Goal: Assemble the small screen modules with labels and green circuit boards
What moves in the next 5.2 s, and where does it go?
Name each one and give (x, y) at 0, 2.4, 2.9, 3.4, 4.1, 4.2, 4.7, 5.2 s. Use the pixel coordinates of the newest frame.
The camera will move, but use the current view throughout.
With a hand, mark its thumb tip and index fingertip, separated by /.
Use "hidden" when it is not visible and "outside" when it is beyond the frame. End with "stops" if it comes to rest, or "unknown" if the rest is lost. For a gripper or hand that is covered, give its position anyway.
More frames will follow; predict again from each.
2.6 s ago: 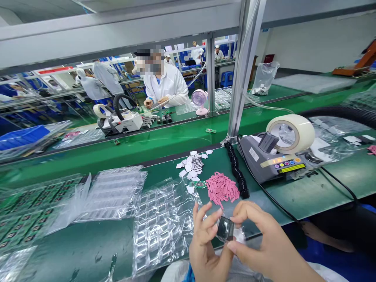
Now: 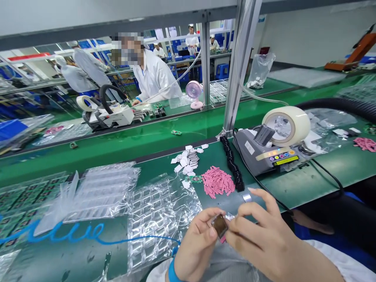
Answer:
small screen module in clear frame: (220, 226) hidden hidden hidden (233, 237) (232, 228) (232, 229) (230, 224)
white backing label: hidden hidden hidden hidden (241, 212) (247, 207) (236, 222) (232, 221)

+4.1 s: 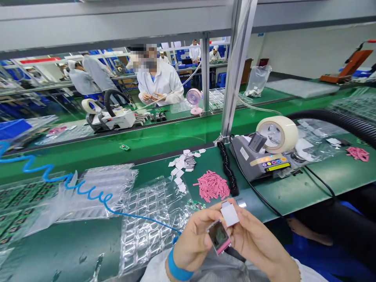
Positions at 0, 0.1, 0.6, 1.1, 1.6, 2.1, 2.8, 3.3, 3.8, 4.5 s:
small screen module in clear frame: (219, 236) (220, 228) (220, 229) (217, 225) (240, 238) (231, 211) (222, 212) (225, 215) (217, 214) (204, 230)
white backing label: (230, 215) (236, 209) (224, 223) (220, 221) (239, 234) hidden hidden hidden hidden hidden
left hand: (213, 239)/(224, 224) (215, 231)/(221, 214) (224, 236)/(221, 212) (221, 232)/(222, 214) (242, 243)/(243, 242) (228, 208)/(224, 210) (219, 211)/(216, 212) (220, 212)/(219, 214) (213, 211)/(209, 218) (198, 228)/(193, 234)
right hand: (236, 211)/(223, 208) (244, 215)/(236, 207) (235, 232)/(227, 231) (232, 232)/(221, 232) (251, 247)/(244, 242) (255, 186)/(251, 189) (280, 169)/(278, 174) (234, 222)/(237, 232) (222, 215)/(226, 225) (207, 218)/(211, 226)

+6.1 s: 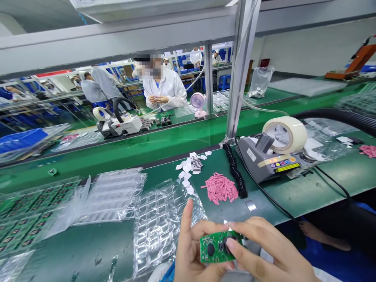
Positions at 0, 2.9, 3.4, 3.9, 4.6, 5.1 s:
green circuit board: (220, 247) (163, 150) stops
left hand: (232, 262)/(189, 203) (159, 143)/(158, 144) (151, 226)/(154, 220) (174, 240)/(174, 246) (166, 234)/(165, 240) (221, 233)/(221, 223)

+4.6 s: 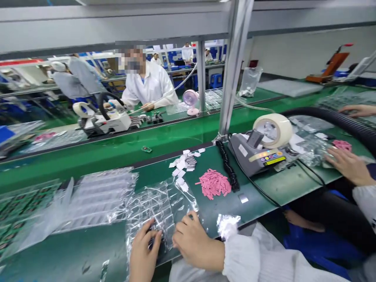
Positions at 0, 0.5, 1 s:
clear plastic screen frame: hidden (211, 221) (229, 208)
left hand: (161, 233)/(160, 239) (217, 226)/(216, 216) (227, 201)/(229, 200)
right hand: (177, 243)/(178, 246) (220, 227)/(218, 231) (245, 203)/(240, 196)

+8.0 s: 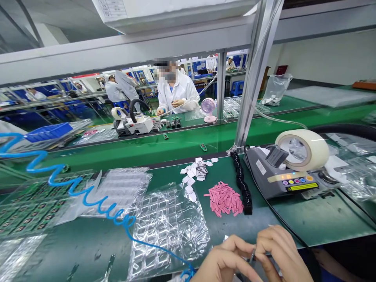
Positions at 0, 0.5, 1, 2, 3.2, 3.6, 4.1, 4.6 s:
clear plastic screen frame: hidden outside outside outside (215, 274) outside outside hidden
small dark glass screen: (253, 256) (247, 259) (254, 271) (253, 265) (244, 253) (238, 271) (247, 277) (259, 280)
left hand: outside/(257, 279) outside outside outside (208, 268)/(228, 261) (200, 281)/outside outside outside
right hand: (260, 255)/(262, 262) (258, 251)/(259, 260) (268, 263)/outside (265, 264)/(259, 280) (246, 273)/(241, 242) outside/(240, 255) (252, 260)/(257, 268) (256, 260)/(262, 273)

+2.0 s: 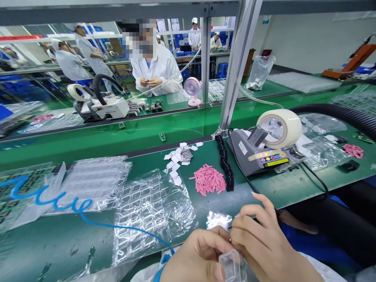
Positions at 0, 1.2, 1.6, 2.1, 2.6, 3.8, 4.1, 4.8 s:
clear plastic screen frame: (231, 266) (195, 253) (190, 270) outside hidden outside outside (222, 276)
small dark glass screen: (231, 237) (223, 228) (217, 246) (225, 250) (237, 250) (230, 254) (229, 252) (227, 248)
left hand: (228, 278)/(240, 260) (188, 249)/(208, 238) (177, 266)/(207, 264) outside outside/(240, 281) outside/(238, 279) outside/(238, 276) outside/(234, 268)
right hand: (242, 234)/(236, 248) (225, 245)/(221, 218) outside/(220, 231) (230, 234)/(235, 239) (234, 233)/(239, 243) (240, 239)/(239, 258) (244, 238)/(238, 255) (243, 236)/(239, 257)

